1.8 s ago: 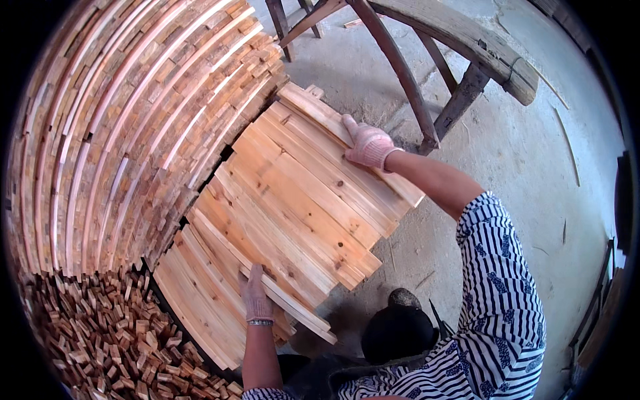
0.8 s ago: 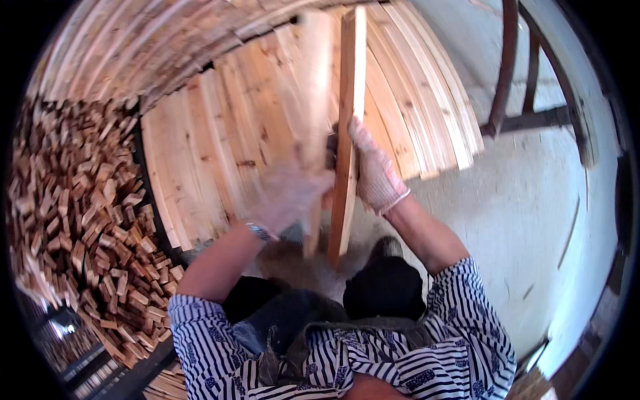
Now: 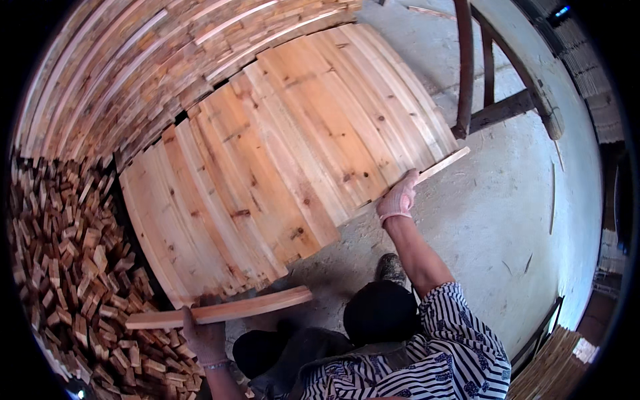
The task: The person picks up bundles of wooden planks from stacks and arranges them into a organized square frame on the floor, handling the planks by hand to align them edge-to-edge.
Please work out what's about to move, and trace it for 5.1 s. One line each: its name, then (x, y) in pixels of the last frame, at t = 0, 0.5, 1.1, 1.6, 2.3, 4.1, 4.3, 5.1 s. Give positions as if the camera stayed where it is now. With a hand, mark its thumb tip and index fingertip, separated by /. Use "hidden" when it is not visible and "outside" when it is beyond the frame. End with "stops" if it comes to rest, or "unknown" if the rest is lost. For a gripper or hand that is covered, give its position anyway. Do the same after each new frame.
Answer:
narrow wooden plank: (220, 311) (244, 318) (219, 291) (255, 305) (241, 287) (178, 109) (156, 139) (135, 164)
pale narrow wooden plank: (415, 180) (396, 189) (436, 189) (433, 201) (425, 180) (296, 54) (296, 64) (310, 55)
left hand: (182, 310)/(195, 297) (212, 319)/(233, 305) (215, 282)/(231, 265) (240, 301)/(263, 289) (214, 280)/(239, 261) (185, 124)/(169, 111) (189, 130)/(174, 120) outside
right hand: (417, 171)/(401, 184) (420, 162)/(402, 172) (460, 163)/(455, 164) (460, 162)/(442, 172) (430, 156)/(430, 158) (321, 60)/(304, 51) (318, 66)/(305, 56) (319, 60)/(313, 43)

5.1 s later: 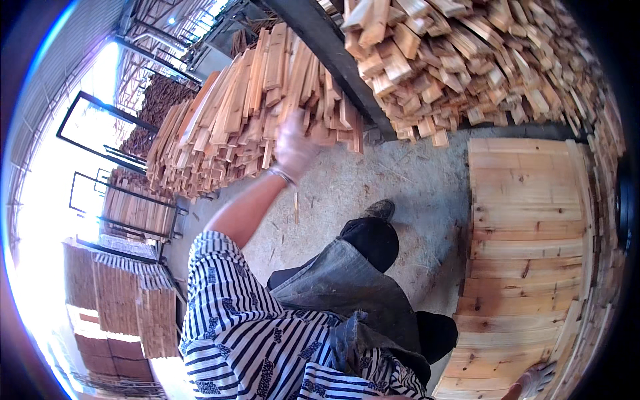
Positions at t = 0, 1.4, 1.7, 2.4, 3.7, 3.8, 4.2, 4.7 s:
orange-brown wooden plank: hidden hidden hidden (277, 81) (339, 150) (321, 145) (464, 106) hidden
light wooden plank: hidden hidden hidden (298, 62) (406, 110) (406, 115) (520, 139) hidden
short wide wooden plank: hidden hidden hidden hidden (377, 150) (357, 149) (496, 127) hidden
left hand: (323, 130)/(296, 109) (266, 102)/(261, 93) (273, 113)/(257, 112) (300, 88)/(283, 94) (354, 153)/(374, 148) (342, 159)/(367, 146) (437, 220)/(447, 135) (520, 276)/(563, 214)
right hand: (547, 361)/(558, 362) (518, 318)/(535, 318) (370, 153)/(379, 137) (299, 109)/(328, 94) (422, 259)/(445, 213) (424, 260)/(448, 212) (414, 251)/(431, 210) (510, 251)/(551, 228)

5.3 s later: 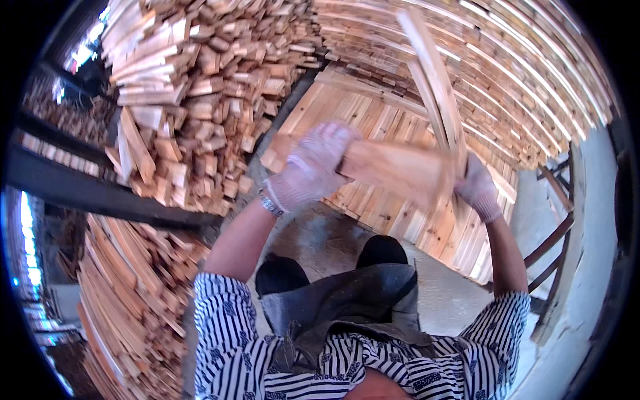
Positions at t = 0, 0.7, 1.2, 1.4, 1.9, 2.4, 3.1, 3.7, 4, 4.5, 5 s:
orange-brown wooden plank: (365, 165) (323, 184) (321, 187) (326, 185) (310, 179) (306, 186) stops
light wooden plank: (440, 100) (435, 201) (446, 221) (451, 246) (447, 245) (447, 240) hidden hidden (458, 233) stops
short wide wooden plank: (395, 170) (333, 193) (332, 196) (338, 195) (371, 214) (374, 204) hidden hidden (360, 183) stops
bundle of wooden planks: hidden hidden hidden hidden hidden (137, 261) (129, 280) (129, 266) (127, 265) (128, 260) (153, 297)
left hand: (355, 171)/(354, 134) (334, 195)/(342, 183) (328, 198)/(339, 187) (332, 196)/(344, 184) (341, 196)/(345, 182) (338, 233)/(337, 212) (143, 356)/(149, 337) (154, 316)/(143, 309) (139, 305)/(147, 295) (136, 294)/(144, 282) (223, 344)/(203, 332)
right hand: (443, 178)/(460, 164) (453, 247)/(468, 228) (461, 246)/(468, 224) (460, 256)/(460, 236) (443, 252)/(448, 229) (442, 252)/(450, 228) (241, 253)/(241, 249) (163, 268)/(168, 270) (157, 270)/(162, 262) (150, 264)/(161, 270) (189, 277)/(205, 277)

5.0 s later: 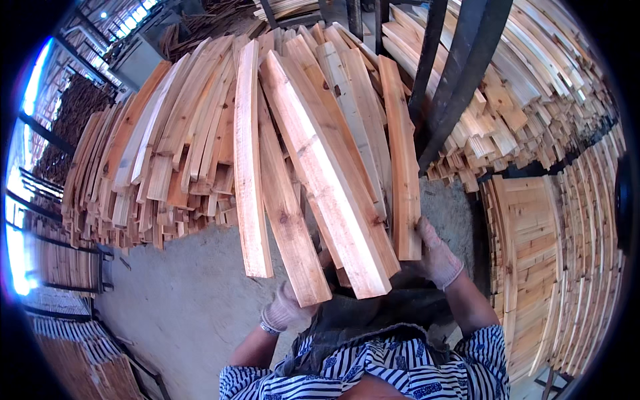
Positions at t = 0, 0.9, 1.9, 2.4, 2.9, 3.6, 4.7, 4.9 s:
bundle of wooden planks: (325, 170) (339, 189) (387, 222) (555, 300) (529, 342) (532, 332) stops
thin wooden plank: hidden hidden hidden hidden hidden (538, 228) (524, 219) (522, 202)
long wooden plank: (402, 155) (406, 190) (466, 216) (549, 319) (530, 350) (528, 367) (528, 308) (536, 277)
left hand: (332, 296)/(324, 262) (293, 211)/(314, 191) (387, 193)/(391, 182) (543, 276)/(538, 275) (539, 324)/(535, 324) (552, 240)/(547, 231) (527, 229)/(533, 203) (531, 211)/(533, 194)
right hand: (424, 216)/(396, 220) (409, 204)/(400, 206) (497, 260)/(480, 190) (557, 326)/(548, 312) (539, 349)/(534, 344) (530, 362)/(529, 364) (529, 303)/(538, 307) (544, 266)/(551, 271)

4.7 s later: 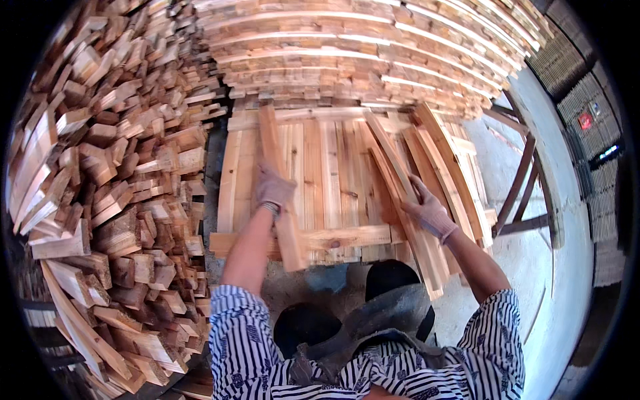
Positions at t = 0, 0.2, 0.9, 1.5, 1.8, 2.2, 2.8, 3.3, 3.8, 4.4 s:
bundle of wooden planks: (435, 185) (435, 185) (435, 185) (435, 185) (435, 185) (435, 185) (435, 185) (435, 185) (438, 200) (438, 199)
thin wooden plank: (278, 185) (253, 186) (247, 189) (239, 193) (234, 198) (243, 197) (220, 191) (221, 184) (232, 184) (227, 190)
long wooden plank: (405, 190) (366, 185) (265, 196) (265, 196) (265, 196) (265, 196) (240, 193) (247, 192) stops
pale wooden plank: hidden hidden (459, 200) (449, 203) (383, 192) (284, 193) (255, 194) (262, 192) stops
reddish knotted wooden plank: hidden hidden hidden hidden hidden hidden hidden hidden (438, 197) (308, 190)
pale knotted wooden plank: hidden hidden hidden hidden hidden hidden hidden hidden (448, 196) (332, 201)
left hand: (292, 183)/(259, 161) (268, 173)/(247, 159) (243, 173)/(234, 168) (250, 191)/(231, 181) (248, 195)/(227, 186) (253, 194)/(229, 187) (228, 192)/(216, 193) (220, 188)/(201, 180) (240, 194)/(226, 183) (241, 193)/(227, 185)
right hand: (401, 204)/(411, 175) (355, 184)/(367, 156) (390, 216)/(400, 195) (440, 208)/(452, 182) (374, 194)/(379, 159) (276, 186)/(288, 177) (244, 190)/(268, 177) (269, 193)/(281, 172) (437, 198)/(456, 186) (317, 188)/(339, 175)

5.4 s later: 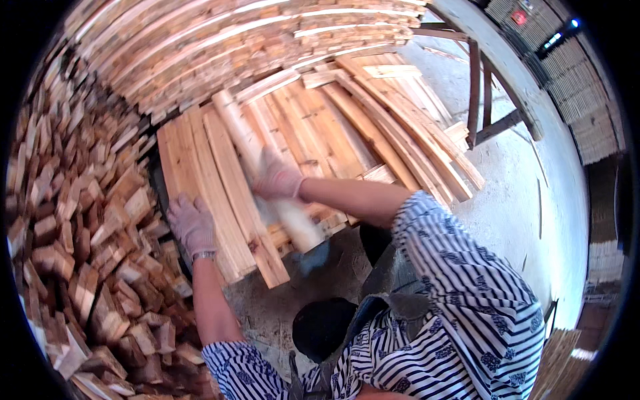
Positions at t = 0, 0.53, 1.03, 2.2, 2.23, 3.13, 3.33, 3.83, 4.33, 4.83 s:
pale knotted wooden plank: (265, 170) (256, 181) stops
wide wooden plank: hidden (381, 149) (389, 124) (302, 168) (302, 168) (305, 191) (297, 167) (268, 169) stops
long tan wooden plank: hidden (412, 114) (412, 114) (412, 114) (412, 114) (412, 114) (412, 114) (399, 106) (361, 128) (289, 159)
right hand: (253, 184)/(267, 154) (384, 158)/(394, 118) (399, 145)/(400, 115) (250, 186)/(253, 159) (249, 184)/(252, 153) (281, 191)/(301, 145) (276, 174)/(290, 135) (380, 113)/(382, 82) (350, 122)/(343, 95) (368, 111)/(373, 92)

